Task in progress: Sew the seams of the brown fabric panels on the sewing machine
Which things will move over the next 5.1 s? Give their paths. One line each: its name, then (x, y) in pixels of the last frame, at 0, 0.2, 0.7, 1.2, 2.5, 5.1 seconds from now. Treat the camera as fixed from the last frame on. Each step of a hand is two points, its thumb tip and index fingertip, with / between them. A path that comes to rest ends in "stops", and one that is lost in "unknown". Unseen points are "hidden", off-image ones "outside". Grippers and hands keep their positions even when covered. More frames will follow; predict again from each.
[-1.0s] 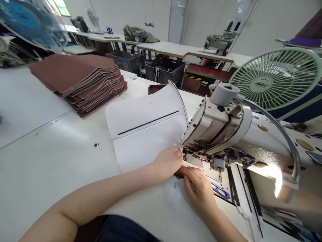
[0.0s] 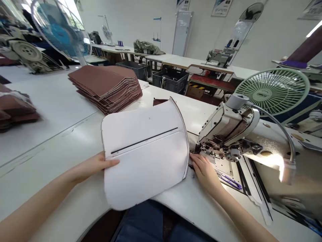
sewn brown panel assembly with white backing: (146, 149) (128, 158) (87, 145) (127, 201) (131, 166) hidden
left hand: (124, 158)/(124, 156) (104, 167)/(103, 169) unknown
right hand: (194, 161)/(188, 157) (184, 158)/(177, 158) (151, 167)/(162, 174) (186, 175)/(176, 176) (184, 185)/(170, 175) outside

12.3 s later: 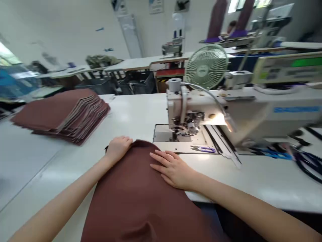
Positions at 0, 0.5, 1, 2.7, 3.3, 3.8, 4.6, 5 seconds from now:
brown fabric panel with black tabs: (138, 198) (128, 168) (135, 165) (145, 191) (163, 170) (165, 178) hidden hidden
white-backed brown panel with black zipper: (53, 109) (53, 109) (53, 109) (34, 223) (115, 179) (125, 172) (126, 170) (130, 167)
left hand: (127, 145)/(127, 147) (121, 211)/(129, 198) (119, 213)/(125, 213) (145, 146)/(143, 147) (161, 138)/(165, 139) (163, 144)/(169, 140) (165, 141)/(171, 139) (167, 140)/(171, 137)
right hand: (159, 171)/(150, 164) (148, 155)/(141, 148) (149, 157)/(143, 150) (162, 173)/(151, 167) (163, 183)/(160, 179) (165, 194)/(159, 188) (168, 184)/(161, 180) (169, 178)/(163, 175)

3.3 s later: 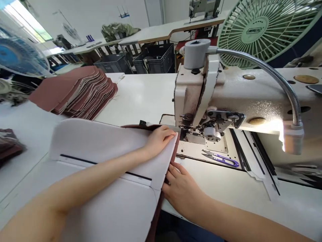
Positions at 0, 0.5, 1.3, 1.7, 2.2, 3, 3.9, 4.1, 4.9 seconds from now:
brown fabric panel with black tabs: (165, 176) (164, 189) hidden hidden hidden (169, 208) (172, 223) (172, 223) (170, 230)
white-backed brown panel with black zipper: (103, 182) (107, 184) (111, 180) (116, 176) (116, 179) (114, 180) (117, 179) stops
left hand: (171, 135)/(175, 137) (172, 144)/(179, 141) (174, 141)/(182, 138) (177, 139)/(184, 137) (178, 139)/(181, 139) (177, 146)/(184, 140) stops
right hand: (162, 192)/(160, 184) (162, 205)/(157, 195) (168, 195)/(161, 186) (171, 190)/(165, 182) (171, 190)/(167, 186) (174, 192)/(170, 189) (208, 133)/(205, 145) (205, 136)/(202, 147) (199, 148)/(195, 148)

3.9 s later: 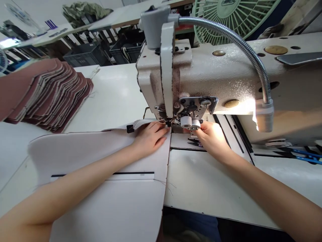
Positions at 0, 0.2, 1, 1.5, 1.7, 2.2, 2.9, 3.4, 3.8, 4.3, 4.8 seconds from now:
brown fabric panel with black tabs: (162, 215) (162, 216) (160, 222) (147, 224) (142, 227) (143, 200) stops
white-backed brown panel with black zipper: (101, 185) (102, 183) (101, 184) (89, 188) (81, 193) (89, 181) stops
purple thread snips: (197, 143) (197, 143) (197, 143) (197, 143) (198, 149) (204, 134) (199, 133) (198, 134) (193, 137) (185, 143) (180, 140)
left hand: (165, 136)/(169, 130) (164, 136)/(169, 130) (163, 137)/(169, 130) (151, 138)/(157, 131) (151, 141)/(159, 137) (187, 157)/(189, 136) (188, 156)/(194, 141) (184, 157)/(188, 139) (185, 157)/(188, 139) (185, 157)/(185, 145) (183, 157)/(187, 147)
right hand: (190, 122)/(189, 134) (188, 125)/(187, 137) (184, 138)/(180, 139) (206, 134)/(199, 130) (200, 146)/(199, 142) (214, 135)/(212, 141) (215, 135)/(203, 133) (204, 134)/(204, 133) (195, 138)/(195, 135) (181, 143)/(182, 136) (172, 140)/(172, 131)

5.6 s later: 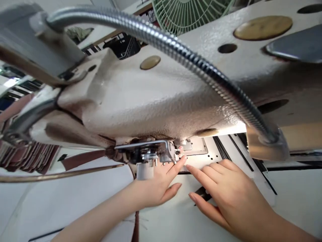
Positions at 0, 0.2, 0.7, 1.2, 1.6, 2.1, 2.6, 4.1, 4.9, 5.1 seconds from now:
brown fabric panel with black tabs: (137, 225) (137, 225) (137, 225) (137, 225) (137, 225) outside outside outside (173, 238) (174, 240)
white-backed brown panel with black zipper: (78, 205) (78, 205) (78, 205) (78, 205) outside outside outside outside outside outside
purple thread snips: (202, 195) (200, 196) (204, 187) (196, 169) (205, 172) (203, 169) (207, 166) stops
left hand: (179, 186)/(184, 158) (181, 185)/(183, 158) (180, 187)/(182, 159) (176, 190)/(176, 162) (129, 197)/(135, 185) (127, 163)/(136, 147) (130, 164)/(140, 153) (147, 167)/(157, 152) stops
right hand: (192, 189)/(186, 170) (192, 192)/(186, 174) (189, 184)/(186, 171) (183, 170)/(189, 150) (191, 179)/(194, 157) (177, 195)/(169, 179) (157, 216)/(141, 206) (159, 212)/(155, 214) (161, 212)/(157, 217) (161, 212)/(158, 217)

